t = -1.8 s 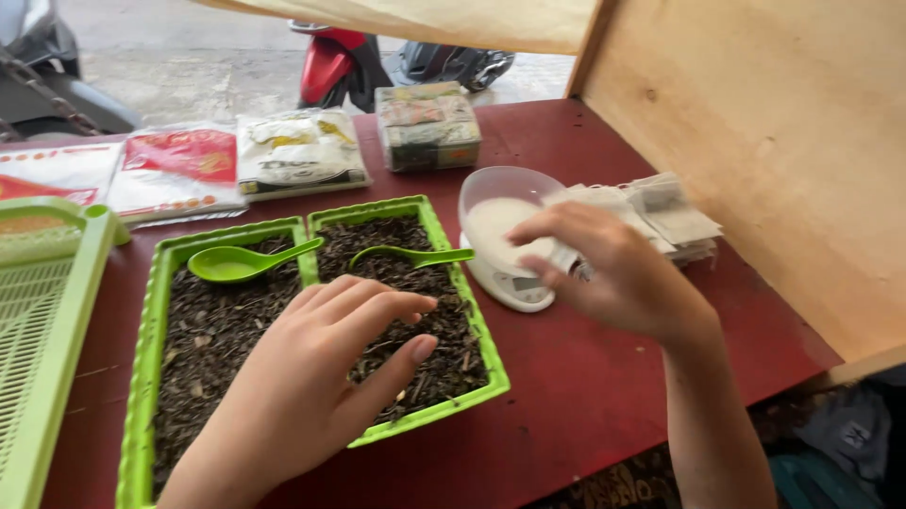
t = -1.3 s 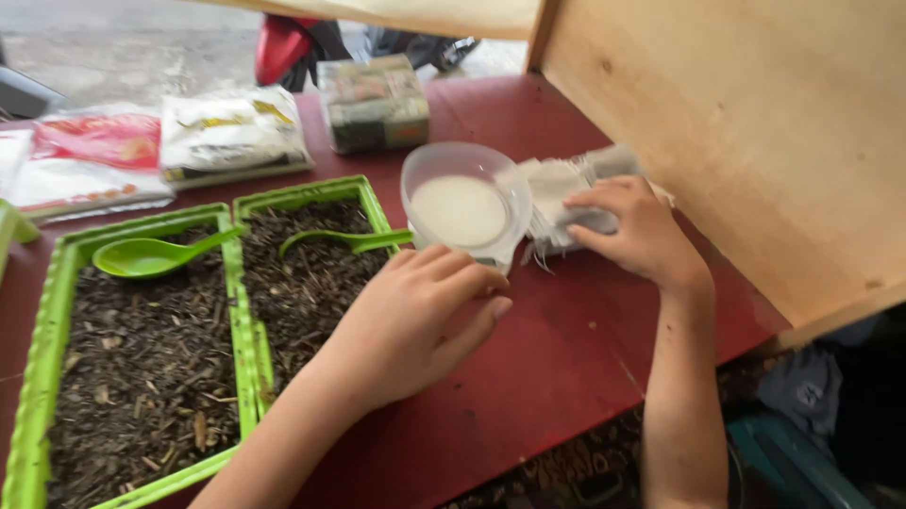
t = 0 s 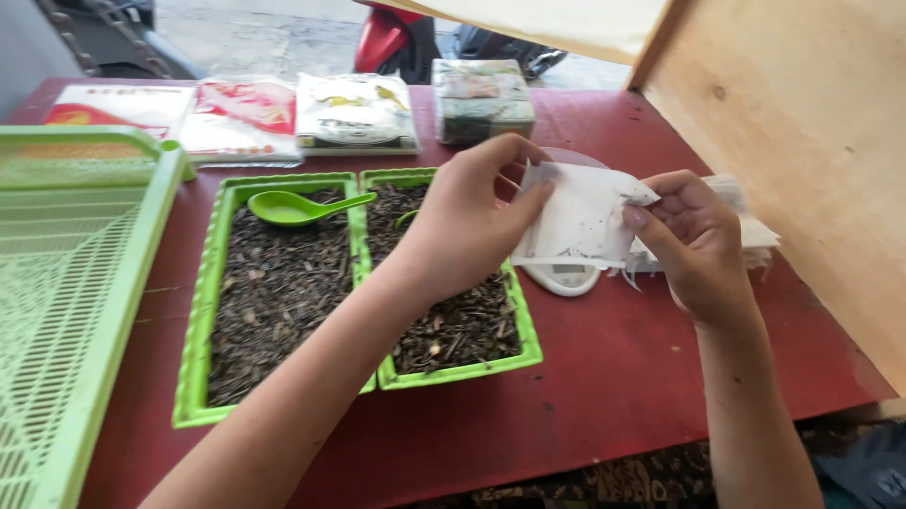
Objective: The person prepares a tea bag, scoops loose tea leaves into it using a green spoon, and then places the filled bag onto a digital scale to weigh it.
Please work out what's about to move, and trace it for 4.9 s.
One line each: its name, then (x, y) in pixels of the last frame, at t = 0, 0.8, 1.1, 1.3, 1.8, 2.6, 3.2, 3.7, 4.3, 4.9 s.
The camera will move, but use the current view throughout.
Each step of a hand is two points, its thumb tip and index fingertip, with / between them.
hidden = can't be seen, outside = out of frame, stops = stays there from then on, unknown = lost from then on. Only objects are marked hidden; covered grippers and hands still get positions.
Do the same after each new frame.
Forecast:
white drawstring tea bag: (578, 215) (388, 234) (384, 217) (380, 230) (389, 220) (392, 216) (392, 230) (377, 221) (387, 224) (382, 216)
left hand: (544, 187)/(548, 160) (367, 211)/(366, 199) (347, 202)/(341, 193) (349, 210)/(336, 211) (371, 247)/(356, 255) (361, 240)/(366, 235) (373, 241)/(372, 230) (367, 237)/(334, 223) (378, 245)/(357, 217) (379, 239)/(343, 214)
right hand: (627, 213)/(636, 196) (408, 203)/(411, 195) (424, 200)/(431, 190) (408, 228)/(426, 204) (409, 233)/(412, 226) (405, 231)/(406, 236) (405, 235)/(400, 241) (410, 235)/(408, 233) (406, 236)/(416, 236) (398, 239)/(410, 237)

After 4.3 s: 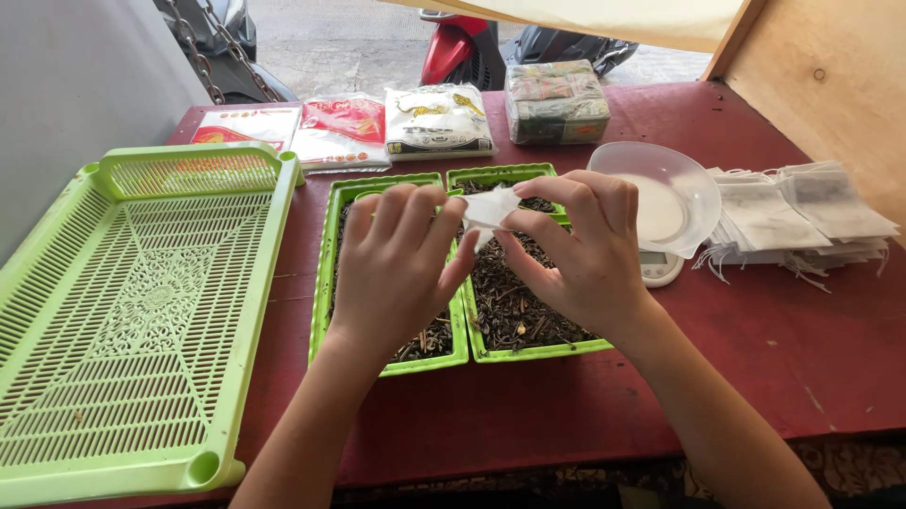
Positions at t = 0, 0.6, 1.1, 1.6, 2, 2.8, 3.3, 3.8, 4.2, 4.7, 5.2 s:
white drawstring tea bag: (488, 211) (484, 204) (490, 195) (498, 201) (496, 215) (497, 227) (495, 233) (494, 210) (486, 227) stops
left hand: (478, 230)/(461, 206) (480, 225)/(449, 203) (444, 216)/(464, 191) (449, 223)/(472, 201) (457, 213)/(448, 202) (450, 204)/(451, 202) (463, 213)/(466, 201) (468, 220)/(461, 222) (470, 231)/(467, 231) (461, 235)/(466, 232) (461, 239)/(462, 240)
right hand: (503, 222)/(513, 222) (495, 225)/(507, 222) (502, 229)/(492, 218) (515, 215)/(524, 166) (525, 204)/(525, 194) (512, 235)/(524, 169) (524, 213)/(523, 195) (505, 226)/(514, 197) (496, 233)/(498, 234) (501, 227)/(496, 230) (502, 227)/(501, 230)

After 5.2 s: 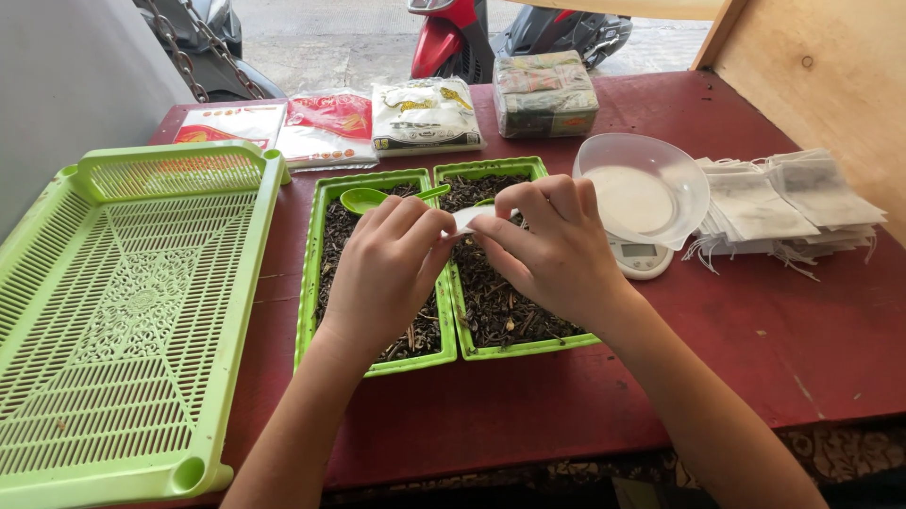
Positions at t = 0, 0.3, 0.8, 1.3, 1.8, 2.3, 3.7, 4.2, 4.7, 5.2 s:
white drawstring tea bag: (471, 218) (467, 201) (457, 215) (463, 210) (473, 214) (466, 214) (452, 200) (445, 194) (442, 195) (438, 194)
green plastic spoon: (488, 201) (488, 201) (488, 201) (488, 201) (488, 201) hidden (534, 201) (535, 213) (525, 230) (514, 198)
left hand: (448, 236)/(448, 237) (446, 231)/(451, 229) (445, 252)/(469, 233) (434, 238)/(455, 196) (423, 239)/(455, 212) (415, 239)/(461, 209) (398, 234)/(431, 196) (399, 236)/(420, 216) (396, 239)/(420, 206) (393, 236)/(416, 210)
right hand: (488, 223)/(488, 226) (491, 228)/(486, 191) (491, 224)/(489, 222) (490, 227)/(487, 228) (491, 229)/(490, 226) (487, 240)/(489, 236) (548, 197)/(563, 194) (546, 208)/(554, 218) (537, 212)/(575, 234) (541, 200)/(546, 196)

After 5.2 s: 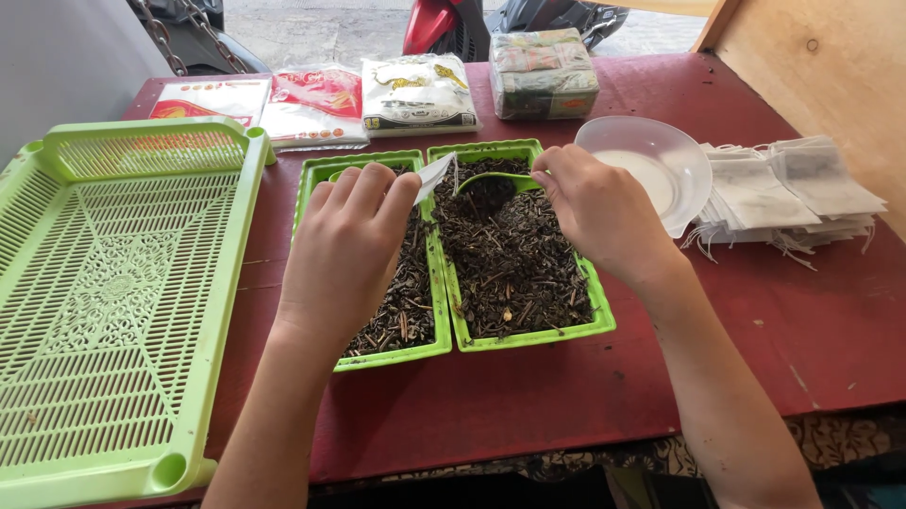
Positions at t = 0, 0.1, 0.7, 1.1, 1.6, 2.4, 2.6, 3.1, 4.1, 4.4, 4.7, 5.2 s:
white drawstring tea bag: (432, 175) (432, 175) (430, 176) (429, 175) (427, 180) (427, 180) (427, 181) (426, 180) (428, 181) (431, 181) (418, 164) (436, 195)
green plastic spoon: (515, 180) (512, 167) (506, 164) (519, 188) (517, 194) (517, 172) (502, 167) (501, 165) (516, 182) (513, 191) stops
left hand: (384, 220)/(409, 192) (386, 219)/(409, 190) (384, 216)/(408, 191) (381, 217)/(405, 190) (404, 221)/(413, 186) (391, 219)/(411, 184) (396, 218)/(409, 184) (390, 218)/(408, 183) (400, 216)/(410, 191) (400, 215)/(412, 186) (394, 214)/(415, 160) (419, 222)/(424, 176)
right hand: (540, 183)/(545, 179) (543, 174)/(542, 165) (552, 187)/(519, 153) (540, 195)/(529, 188) (535, 192)/(538, 203) (540, 171)/(548, 187) (529, 174)/(520, 162) (529, 174)/(520, 159) (535, 182)/(545, 190) (532, 174)/(556, 198) (530, 183)/(558, 207) (530, 186)/(553, 211)

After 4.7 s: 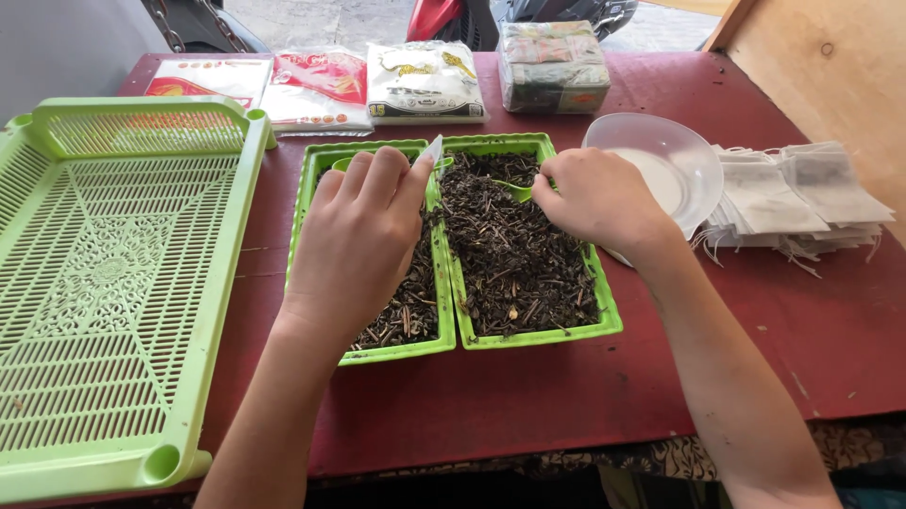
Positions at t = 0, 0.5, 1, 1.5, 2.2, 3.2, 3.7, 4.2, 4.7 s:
white drawstring tea bag: (430, 154) (446, 187) (445, 173) (450, 190) (452, 196) (440, 205) (452, 235) (454, 216) (445, 209)
green plastic spoon: (524, 192) (525, 193) (524, 194) (522, 197) (521, 196) (526, 181) (533, 178) stops
left hand: (402, 206)/(427, 150) (428, 215)/(436, 167) (416, 217)/(434, 194) (441, 215)/(431, 216) (434, 223)/(440, 202) (418, 238)/(441, 204) (444, 209)/(437, 207) (436, 223)/(443, 202) (471, 228)/(444, 213)
right hand: (540, 179)/(568, 204) (540, 181)/(562, 208) (536, 181)/(555, 201) (534, 185)/(550, 204) (539, 182)/(556, 212) (559, 164)/(592, 197) (563, 163)/(596, 197) (561, 164)/(587, 200) (562, 161)/(584, 196)

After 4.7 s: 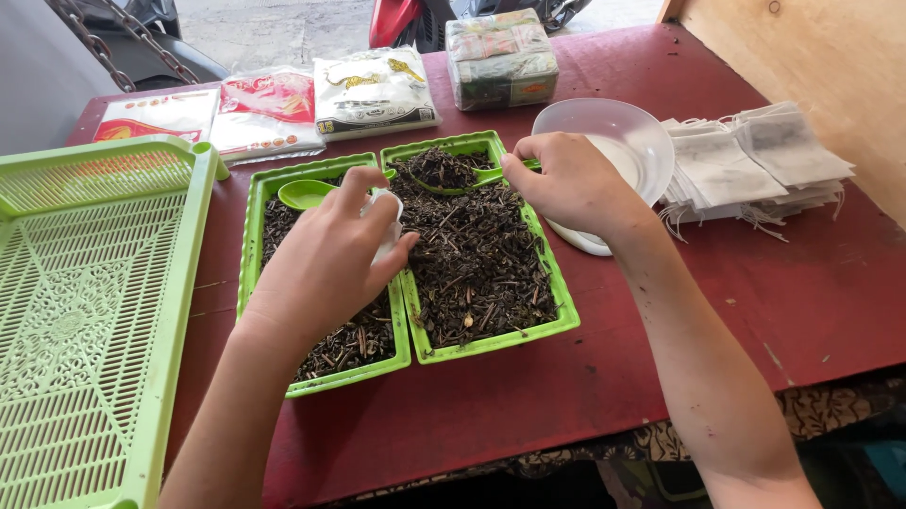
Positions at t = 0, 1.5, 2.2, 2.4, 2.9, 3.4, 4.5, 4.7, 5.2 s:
white drawstring tea bag: (385, 223) (393, 236) (386, 238) (387, 240) (398, 215) (392, 211) (394, 212) (402, 197) (391, 217)
green plastic spoon: (478, 178) (471, 204) (468, 207) (467, 205) (465, 205) (462, 191) (452, 162) (458, 158) (449, 166)
left hand: (414, 240)/(384, 227) (426, 260)/(405, 206) (413, 247)/(390, 251) (411, 255)/(396, 245) (413, 245)/(399, 243) (419, 229)/(409, 229) (407, 218)/(394, 210) (407, 213)/(399, 201) (400, 216)/(403, 190)
right hand: (503, 159)/(531, 191) (497, 189)/(512, 204) (487, 189)/(512, 204) (486, 188)/(510, 202) (480, 191)/(503, 205) (466, 179)/(488, 206) (457, 119)/(498, 160) (464, 105)/(511, 153) (435, 92)/(491, 137)

